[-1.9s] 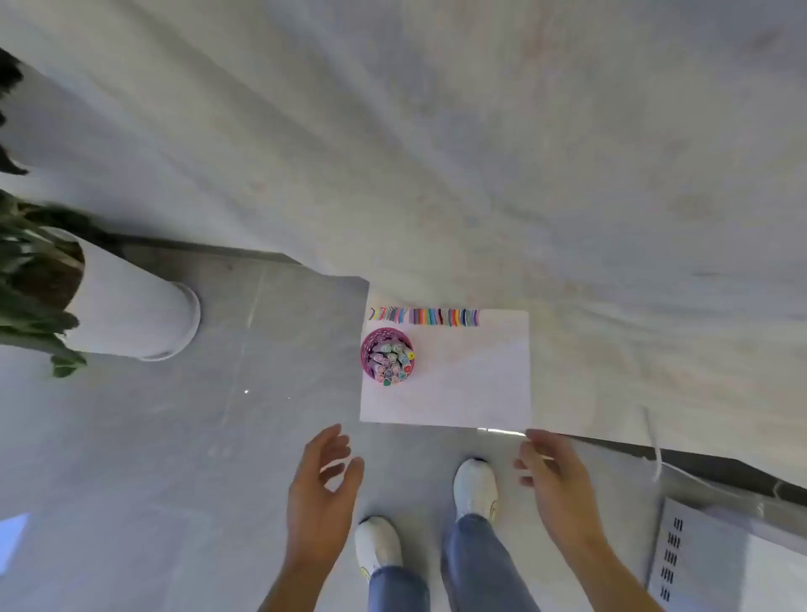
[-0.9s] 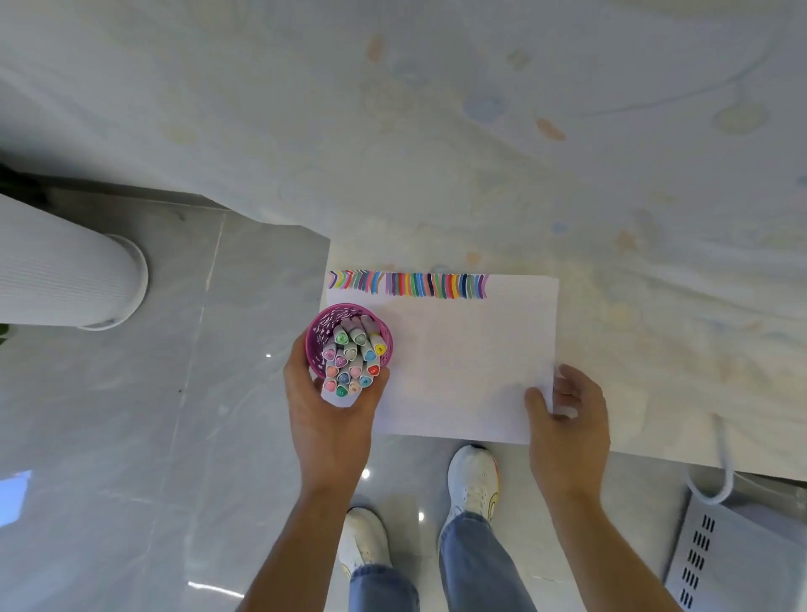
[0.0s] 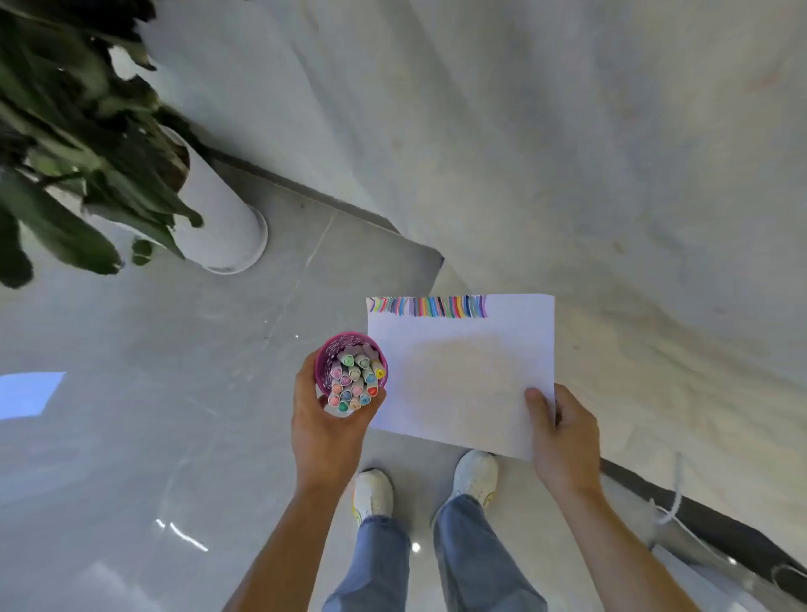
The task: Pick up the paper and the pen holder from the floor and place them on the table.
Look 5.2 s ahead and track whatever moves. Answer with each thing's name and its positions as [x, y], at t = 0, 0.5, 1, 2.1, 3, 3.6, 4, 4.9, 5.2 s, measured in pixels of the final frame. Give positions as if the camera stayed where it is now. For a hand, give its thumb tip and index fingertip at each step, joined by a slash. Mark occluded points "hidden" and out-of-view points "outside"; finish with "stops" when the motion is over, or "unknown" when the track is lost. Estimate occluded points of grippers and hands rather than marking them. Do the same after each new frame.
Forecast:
white paper with colored stripes: [464, 371] [220, 457] outside outside outside outside outside outside hidden
magenta pen holder: [351, 368] outside outside outside outside outside hidden hidden hidden
bunch of colored pens: [353, 380] outside outside outside outside hidden hidden hidden hidden
white pen with yellow band: [378, 371] outside outside outside outside hidden hidden hidden hidden
white pen with red band: [373, 391] outside outside hidden hidden hidden hidden hidden hidden
left hand: [390, 392]/[337, 350] outside outside outside outside unknown
right hand: [536, 393]/[542, 422] [329, 431]/[341, 460] outside outside outside outside outside unknown

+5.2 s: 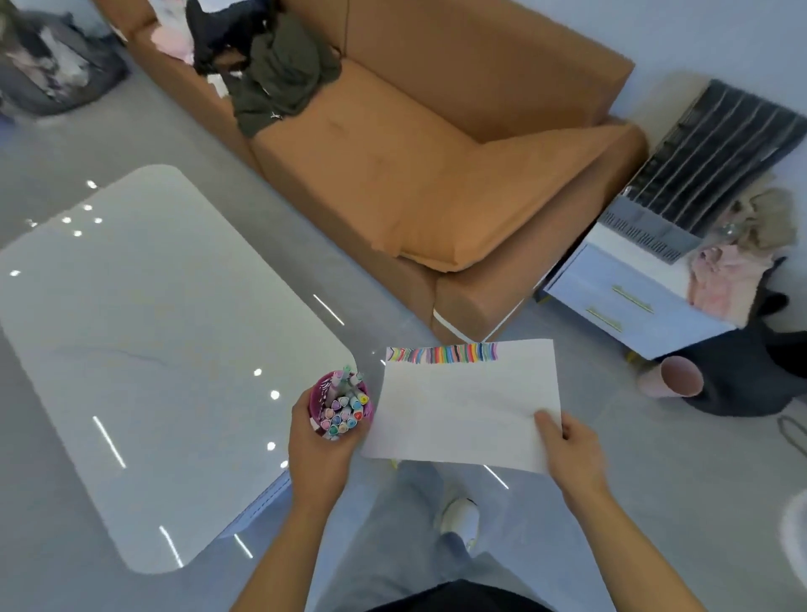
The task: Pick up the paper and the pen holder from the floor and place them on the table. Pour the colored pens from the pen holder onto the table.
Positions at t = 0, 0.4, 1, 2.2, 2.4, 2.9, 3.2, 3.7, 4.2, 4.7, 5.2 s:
white paper with colored stripes: [464, 404] [400, 291] [309, 206] [196, 240] [190, 234] [210, 261] [231, 292] [237, 305] [241, 303] [241, 299] [241, 289]
magenta pen holder: [339, 403] [295, 312] [224, 250] [172, 286] [188, 278] [234, 286] [249, 317] [249, 324] [256, 315] stops
bunch of colored pens: [342, 406] [299, 317] [232, 256] [180, 288] [195, 280] [239, 285] [254, 316] [255, 324] [253, 325] stops
white pen with yellow band: [363, 399] [318, 311] [245, 246] [177, 279] [188, 274] [231, 281] [247, 312] [247, 322] [244, 321] [242, 316] [243, 314]
white pen with red band: hidden hidden hidden hidden hidden [239, 276] [255, 307] [257, 317] hidden hidden hidden
left hand: [373, 417]/[327, 385] [326, 322]/[284, 304] [257, 249]/[212, 253] [187, 268]/[167, 304] [194, 260]/[188, 299] [236, 270]/[234, 301] [253, 300]/[250, 330] [255, 313]/[249, 336] [257, 311]/[252, 332] [258, 305]/[254, 329] [254, 303]/[250, 334]
right hand: [539, 412]/[537, 433] [464, 285]/[459, 298] [352, 179]/[350, 184] [195, 197]/[208, 197] [174, 196]/[193, 196] [188, 230]/[201, 225] [208, 263]/[220, 257] [215, 274]/[224, 271] [218, 272]/[211, 273] [231, 266]/[214, 267] [257, 293]/[248, 306]

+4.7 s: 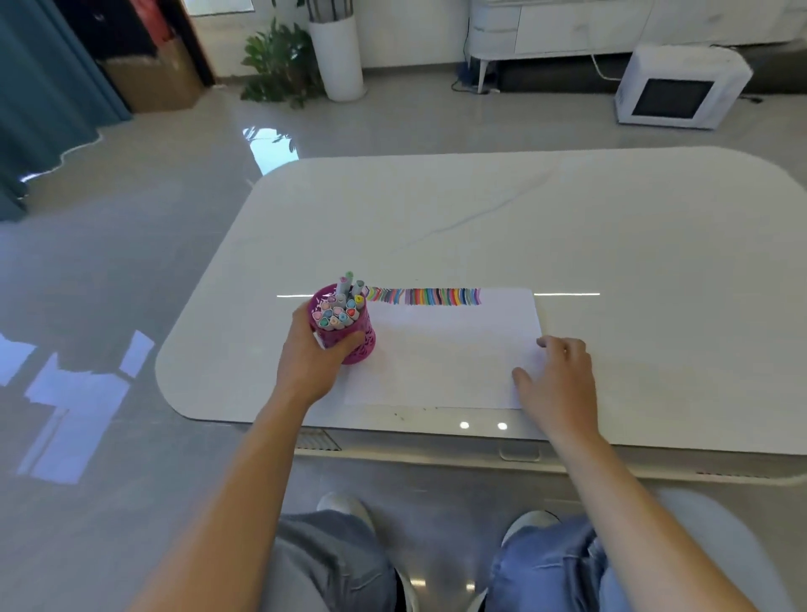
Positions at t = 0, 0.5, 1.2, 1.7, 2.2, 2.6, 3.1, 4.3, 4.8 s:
white paper with colored stripes: [441, 347] [438, 346] [466, 347] stops
magenta pen holder: [342, 326] [341, 321] [305, 331] [305, 328] [294, 329] [294, 329] [295, 329] [265, 322] [265, 322]
bunch of colored pens: [340, 305] [339, 307] [297, 315] [295, 312] [290, 314] [283, 316] [290, 301] [347, 325] [350, 320]
white pen with yellow band: [359, 300] [360, 302] [313, 309] [311, 307] hidden hidden hidden hidden hidden
left hand: [360, 335]/[323, 300] [370, 332]/[311, 285] [319, 341]/[281, 289] [317, 332]/[287, 288] [313, 325]/[291, 290] [311, 328]/[291, 294] [322, 338]/[279, 285] [321, 325]/[316, 284] [354, 335]/[348, 302]
right hand: [520, 374]/[539, 348] [409, 363]/[416, 346] [411, 366]/[415, 345] [264, 339]/[305, 269] [265, 306]/[276, 292] [264, 297]/[268, 295] [281, 258]/[287, 260] [370, 287]/[366, 293] [372, 295]/[368, 307]

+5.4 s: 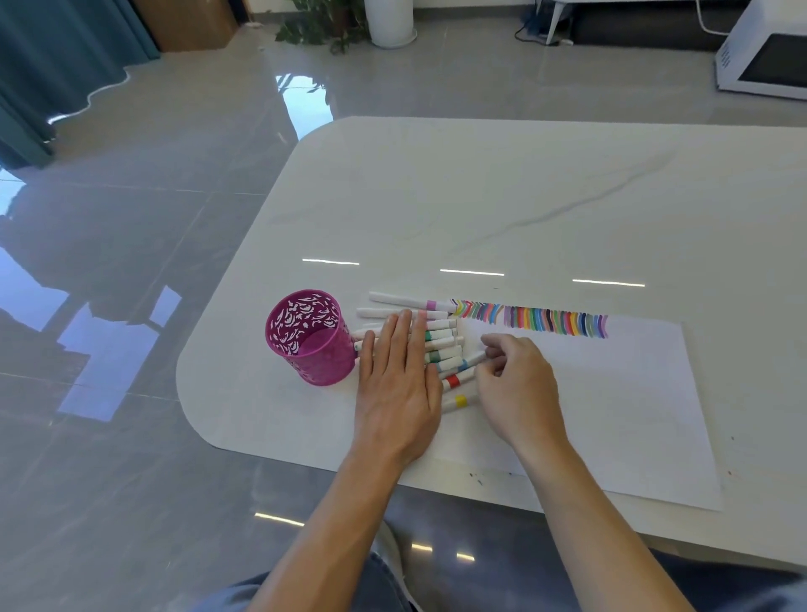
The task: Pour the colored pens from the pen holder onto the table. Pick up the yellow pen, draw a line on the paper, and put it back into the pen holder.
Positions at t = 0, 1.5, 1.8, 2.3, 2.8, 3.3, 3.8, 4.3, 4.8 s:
white paper with colored stripes: [571, 397] [623, 399] [620, 405] [615, 407] [615, 407] [615, 407] [615, 407] [602, 411] [590, 416]
white pen with yellow band: [456, 403] [387, 419] [387, 427] [542, 381] [573, 384] [587, 386] [651, 369] stops
left hand: [426, 364]/[416, 317] [451, 414]/[464, 394] [448, 409]/[463, 394] [538, 372]/[554, 331] [555, 374]/[566, 385] [556, 367]/[571, 388] [588, 368]/[593, 368] [599, 382]/[597, 381] [584, 395]/[581, 387]
right hand: [488, 358]/[485, 332] [559, 408]/[568, 381] [559, 411]/[567, 386] [538, 401]/[531, 376] [566, 384]/[586, 393] [576, 373]/[615, 400] [638, 357]/[683, 393] [651, 362]/[640, 377] [678, 351]/[646, 334]

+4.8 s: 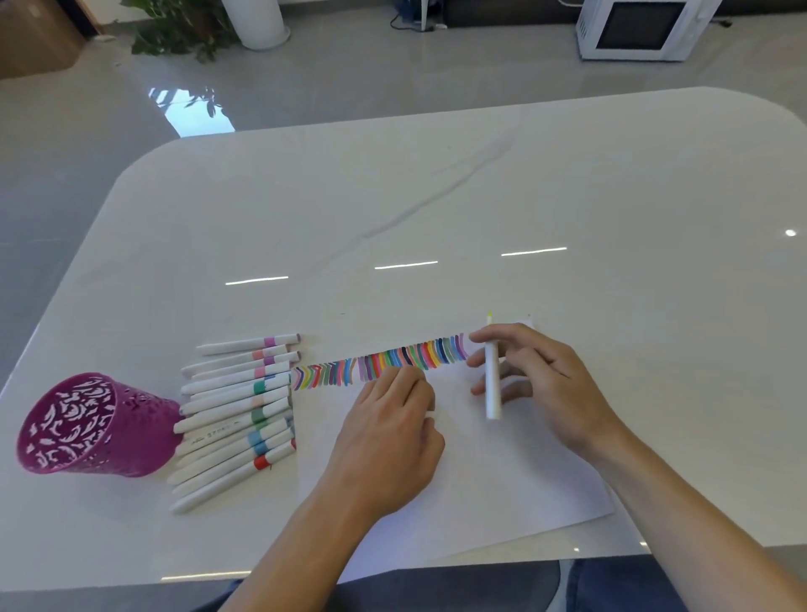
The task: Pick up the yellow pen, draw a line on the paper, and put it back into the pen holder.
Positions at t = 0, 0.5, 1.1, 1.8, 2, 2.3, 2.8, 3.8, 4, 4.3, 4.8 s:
white paper with colored stripes: [444, 439] [436, 450] stops
white pen with yellow band: [492, 372] [520, 370] [528, 372] [523, 369] [521, 369] [516, 371] [520, 376] [527, 362] [520, 360] [511, 348] [468, 369]
left hand: [429, 422]/[427, 412] [439, 406]/[440, 401] [444, 399]/[448, 397] [453, 397]/[456, 389] [452, 397]/[455, 389] [452, 397]/[455, 386] [453, 396]/[454, 386] [453, 386]/[458, 376] [449, 376]/[455, 367] [421, 370]/[429, 352] [387, 387]/[407, 368]
right hand: [511, 355]/[474, 345] [484, 354]/[488, 366] [496, 352]/[488, 349] [487, 355]/[509, 365] [485, 351]/[505, 361] [485, 358]/[502, 366] [487, 368]/[509, 373] [492, 352]/[503, 348] [484, 347]/[493, 342] [485, 347]/[474, 349] [456, 362]/[452, 372]

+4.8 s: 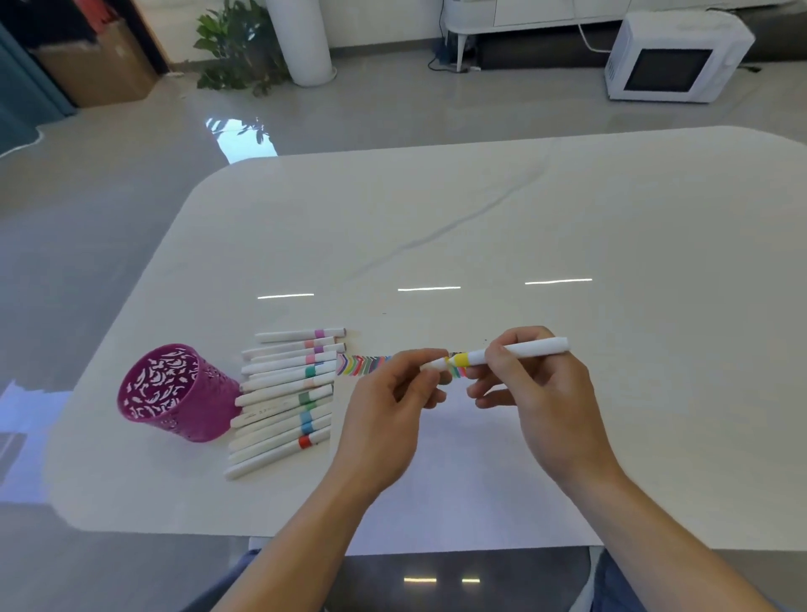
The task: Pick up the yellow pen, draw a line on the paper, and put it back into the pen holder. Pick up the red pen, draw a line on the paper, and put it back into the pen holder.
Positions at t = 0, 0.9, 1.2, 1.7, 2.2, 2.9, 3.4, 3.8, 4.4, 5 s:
white pen with yellow band: [504, 353] [483, 352] [478, 357] [462, 351] [332, 344] [165, 346] [173, 379] stops
white pen with red band: [279, 453] [279, 453] [279, 453] [279, 453] [279, 453] [279, 453] [279, 453] [279, 453] [295, 431] [366, 377]
left hand: [430, 370]/[448, 353] [423, 366]/[441, 357] [417, 369]/[435, 360] [421, 355]/[429, 350] [330, 322]/[335, 309] [170, 344]/[180, 314] [207, 357]/[197, 319] [305, 408]/[305, 397] [328, 412]/[334, 408] [366, 357]/[378, 323]
right hand: [494, 347]/[489, 357] [481, 351]/[474, 355] [476, 357]/[469, 359] [468, 352]/[452, 361] [428, 394]/[425, 394] [423, 416]/[423, 419] [419, 419]/[420, 422] [426, 415]/[426, 416] [436, 411]/[437, 415] [427, 408]/[428, 413]

